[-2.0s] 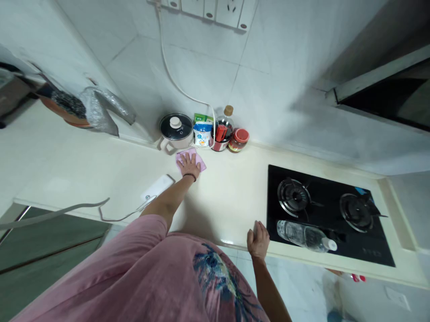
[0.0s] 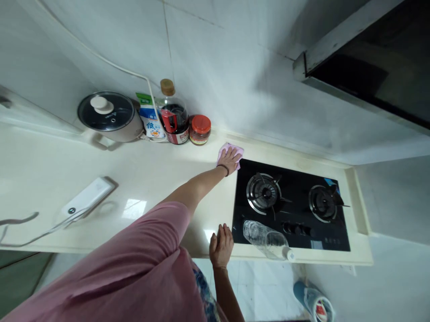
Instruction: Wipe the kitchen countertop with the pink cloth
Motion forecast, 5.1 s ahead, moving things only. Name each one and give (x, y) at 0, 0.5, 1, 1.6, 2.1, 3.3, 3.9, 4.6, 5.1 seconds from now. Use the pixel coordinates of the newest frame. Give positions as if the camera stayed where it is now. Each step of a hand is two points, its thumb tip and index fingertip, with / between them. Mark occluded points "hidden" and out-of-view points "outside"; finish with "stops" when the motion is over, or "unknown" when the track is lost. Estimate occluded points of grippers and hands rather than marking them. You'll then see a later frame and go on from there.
pink cloth: (230, 156) (224, 196) (153, 164) (223, 196) (172, 174) (147, 165) (163, 219) (224, 198) (210, 235)
left hand: (237, 164)/(239, 153) (228, 208)/(235, 196) (164, 169)/(159, 157) (227, 208)/(233, 196) (181, 181)/(181, 168) (157, 171)/(155, 158) (166, 237)/(175, 220) (228, 209)/(235, 196) (209, 253)/(219, 246)
right hand: (215, 238)/(221, 225) (216, 236)/(221, 225) (216, 236)/(221, 225) (216, 236)/(221, 225) (216, 237)/(221, 225) (216, 236)/(221, 225) (218, 239)/(225, 225) (217, 240)/(230, 229) (219, 242)/(234, 231)

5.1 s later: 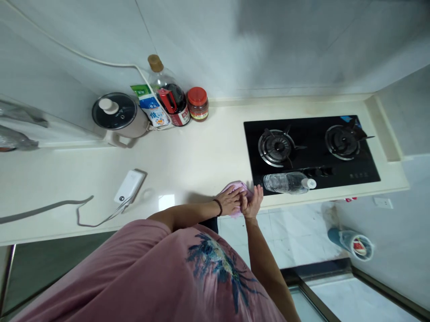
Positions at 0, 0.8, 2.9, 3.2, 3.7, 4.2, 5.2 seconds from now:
pink cloth: (235, 196) (199, 185) (200, 150) (203, 141) (236, 153) (223, 121) (164, 140)
left hand: (238, 210)/(246, 203) (205, 196)/(210, 185) (216, 158)/(215, 151) (224, 149)/(221, 142) (240, 160)/(246, 155) (237, 128)/(234, 121) (172, 143)/(172, 132)
right hand: (244, 198)/(255, 187) (241, 194)/(250, 184) (241, 194)/(247, 185) stops

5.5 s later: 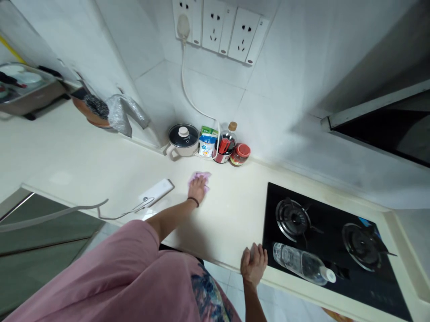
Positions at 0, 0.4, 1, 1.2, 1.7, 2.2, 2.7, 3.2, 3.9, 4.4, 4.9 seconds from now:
pink cloth: (200, 182) (232, 226) (227, 228) (227, 225) (243, 231) (239, 241) (215, 233) (218, 224) (181, 213) (241, 216) (180, 207)
left hand: (203, 189)/(208, 180) (233, 234)/(241, 229) (165, 215)/(172, 207) (161, 215)/(166, 207) stops
right hand: (247, 252)/(254, 244) (248, 251)/(254, 244) (228, 236)/(238, 225) (222, 226)/(227, 218) (240, 231)/(243, 224) (235, 251)/(233, 237) (208, 241)/(206, 229) (212, 229)/(211, 218) (177, 220)/(175, 207) (236, 218)/(241, 208) (175, 212)/(174, 201)

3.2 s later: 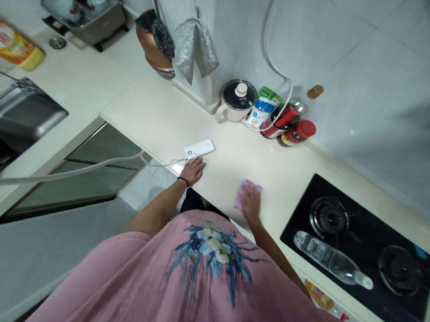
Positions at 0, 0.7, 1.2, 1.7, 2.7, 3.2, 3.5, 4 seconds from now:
pink cloth: (248, 195) (217, 175) (273, 196) (216, 169) (235, 147) (237, 139) (273, 163) (271, 166)
right hand: (242, 197)/(242, 187) (212, 179)/(212, 168) (267, 196)/(274, 189) (212, 172)/(212, 162) (230, 149)/(233, 141) (232, 141)/(233, 133) (268, 164)/(274, 157) (267, 163)/(276, 158)

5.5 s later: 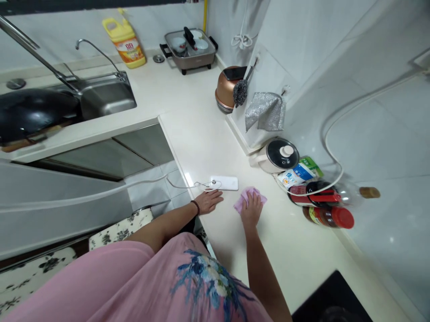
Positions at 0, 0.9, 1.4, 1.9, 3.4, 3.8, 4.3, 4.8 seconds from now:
pink cloth: (250, 200) (222, 217) (249, 289) (216, 227) (294, 278) (246, 220) (293, 266) (235, 213)
right hand: (247, 201)/(249, 193) (217, 219)/(220, 207) (239, 292)/(237, 276) (210, 234)/(207, 222) (289, 271)/(301, 267) (239, 221)/(246, 211) (287, 261)/(298, 259) (232, 212)/(236, 201)

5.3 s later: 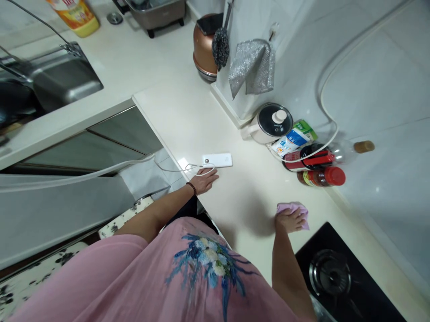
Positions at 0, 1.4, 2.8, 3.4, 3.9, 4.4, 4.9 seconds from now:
pink cloth: (293, 215) (289, 218) (231, 216) (292, 282) stops
clear plastic bottle with white cap: (322, 312) (322, 312) (322, 312) (322, 312) outside (269, 264) (273, 257)
right hand: (289, 209)/(300, 208) (278, 212)/(288, 210) (214, 210)/(216, 198) (267, 260)/(276, 256) (315, 302)/outside (274, 264)/(267, 258) (274, 249)/(265, 249)

